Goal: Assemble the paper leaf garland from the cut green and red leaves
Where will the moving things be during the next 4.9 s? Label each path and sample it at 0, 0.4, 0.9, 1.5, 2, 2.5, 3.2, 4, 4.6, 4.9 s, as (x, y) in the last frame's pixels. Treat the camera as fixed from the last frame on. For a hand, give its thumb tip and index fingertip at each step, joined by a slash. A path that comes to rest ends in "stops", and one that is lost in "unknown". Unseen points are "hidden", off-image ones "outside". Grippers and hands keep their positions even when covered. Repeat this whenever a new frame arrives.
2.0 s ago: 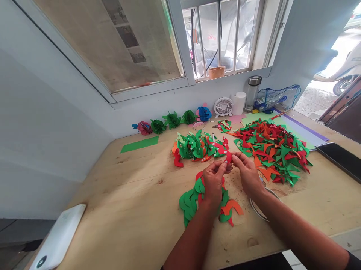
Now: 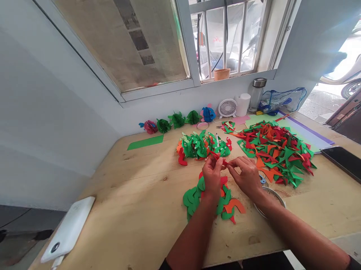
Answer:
red paper leaf: (219, 159) (220, 159) (223, 170) (215, 163) (255, 203) (274, 221) (237, 176) hidden hidden hidden
thin white tape roll: (270, 203) (270, 203) (270, 203) (270, 203) (272, 206) (269, 203) (244, 165) (233, 167) (229, 164) (233, 165)
small thread snips: (262, 179) (262, 179) (262, 179) (251, 170) (258, 171) (298, 187) (265, 155) (282, 154) (255, 157) (255, 157)
left hand: (222, 157)/(221, 157) (221, 158)/(221, 156) (222, 160)/(226, 157) (228, 165)/(228, 161) (262, 214)/(263, 206) (273, 221)/(271, 219) (246, 177)/(243, 178) (236, 171)/(237, 162) (233, 168)/(229, 158) (237, 171)/(234, 160)
right hand: (228, 165)/(228, 169) (226, 166)/(228, 170) (261, 145)/(256, 146) (254, 175)/(252, 171) (259, 175)/(256, 166) (289, 178)/(286, 169) (256, 154)/(255, 158) (265, 154)/(264, 155) (255, 155)/(245, 164) (256, 155)/(246, 166)

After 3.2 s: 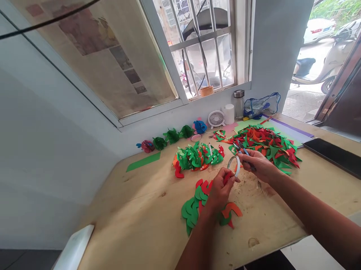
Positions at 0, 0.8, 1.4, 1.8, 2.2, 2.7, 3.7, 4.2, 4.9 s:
red paper leaf: (227, 178) hidden hidden hidden hidden (215, 177) hidden hidden hidden
thin white tape roll: (234, 167) (225, 170) (220, 168) (224, 169) stops
small thread snips: (244, 153) (256, 150) (237, 157) (236, 157) (237, 157) (235, 157) (237, 160) (235, 160) (239, 160)
left hand: (235, 177)/(233, 179) (225, 174)/(227, 165) (222, 171)/(219, 163) (225, 173)/(223, 164) (226, 174)/(223, 164) (224, 173)/(222, 164) (224, 173)/(220, 164) (226, 173)/(223, 164) (227, 173)/(224, 164)
right hand: (239, 154)/(241, 158) (245, 153)/(246, 154) (238, 156)/(234, 166) (238, 155)/(234, 167) (238, 156)/(234, 167) (237, 158)/(236, 167) (236, 160)/(235, 168) (236, 161)/(233, 168) (237, 161)/(236, 166)

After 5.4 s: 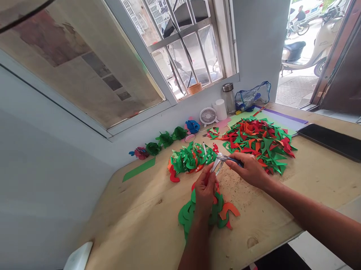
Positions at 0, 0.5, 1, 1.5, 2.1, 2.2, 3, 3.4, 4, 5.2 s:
right hand: (226, 162)/(229, 165) (225, 163)/(228, 167) (226, 164)/(227, 164) (225, 164)/(227, 167) (225, 165)/(227, 168) (225, 164)/(226, 167) (223, 167)/(227, 170) (224, 166)/(228, 171) (225, 165)/(227, 166) (223, 169)/(225, 169)

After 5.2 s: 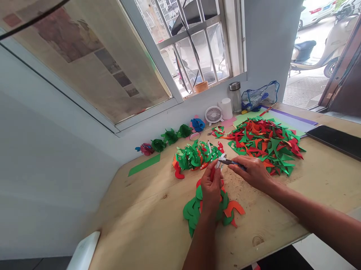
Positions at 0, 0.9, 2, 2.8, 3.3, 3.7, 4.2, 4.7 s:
red paper leaf: (213, 174) (214, 173) (219, 176) (234, 177) (206, 170) (206, 170) (205, 171) (200, 172)
thin white tape roll: (218, 167) (218, 166) (223, 169) (247, 176) stops
small thread snips: (231, 163) (233, 163) (242, 156) (239, 157) (228, 166) (227, 169) (225, 171) (224, 176)
left hand: (221, 169)/(217, 161) (222, 168)/(220, 161) (227, 171)/(226, 164) (239, 176)/(242, 173) (213, 167)/(216, 168) (214, 167)/(216, 168) (213, 168)/(215, 171) (208, 168)/(204, 164)
right hand: (230, 166)/(232, 167) (231, 166)/(236, 165) (237, 159)/(239, 159) (236, 160)/(239, 156) (228, 172)/(232, 166) (227, 174)/(231, 168) (227, 177)/(230, 170) (225, 181)/(229, 173)

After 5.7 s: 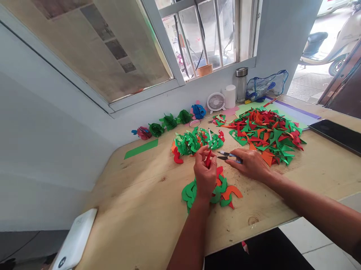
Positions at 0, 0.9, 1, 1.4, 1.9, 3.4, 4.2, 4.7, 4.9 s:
red paper leaf: (208, 159) (207, 159) (207, 157) (205, 157) (208, 157) (219, 160) (221, 163) stops
small thread snips: (229, 157) (240, 157) (239, 158) (257, 163) stops
left hand: (218, 159)/(210, 147) (217, 158)/(210, 148) (218, 159)/(211, 149) (215, 158)/(209, 149) (217, 158)/(211, 149) (224, 159)/(217, 147) (228, 164)/(217, 145) (228, 165)/(222, 146) (225, 164)/(219, 147)
right hand: (228, 161)/(233, 159) (240, 158)/(243, 155) (237, 157)/(237, 155) (224, 153)/(222, 154) (223, 155)/(226, 158) (223, 156)/(225, 148) (226, 156)/(226, 146) stops

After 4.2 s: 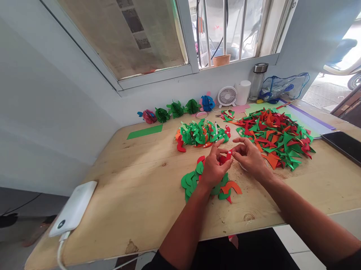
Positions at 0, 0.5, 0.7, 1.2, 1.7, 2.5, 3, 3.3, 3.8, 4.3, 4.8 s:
left hand: (233, 160)/(224, 140) (232, 161)/(228, 142) (229, 160)/(226, 142) (227, 155)/(220, 141) (219, 152)/(211, 140) (222, 155)/(213, 138) (224, 155)/(215, 138) (226, 154)/(216, 138) (226, 154)/(216, 140) (224, 152)/(214, 142) (227, 155)/(216, 141)
right hand: (231, 152)/(233, 143) (232, 154)/(231, 144) (232, 154)/(231, 143) (231, 156)/(229, 143) (230, 152)/(229, 147) (228, 154)/(228, 156) (229, 154)/(228, 156) (230, 155)/(229, 156) (230, 155)/(228, 156) (231, 150)/(228, 150) (229, 152)/(230, 155)

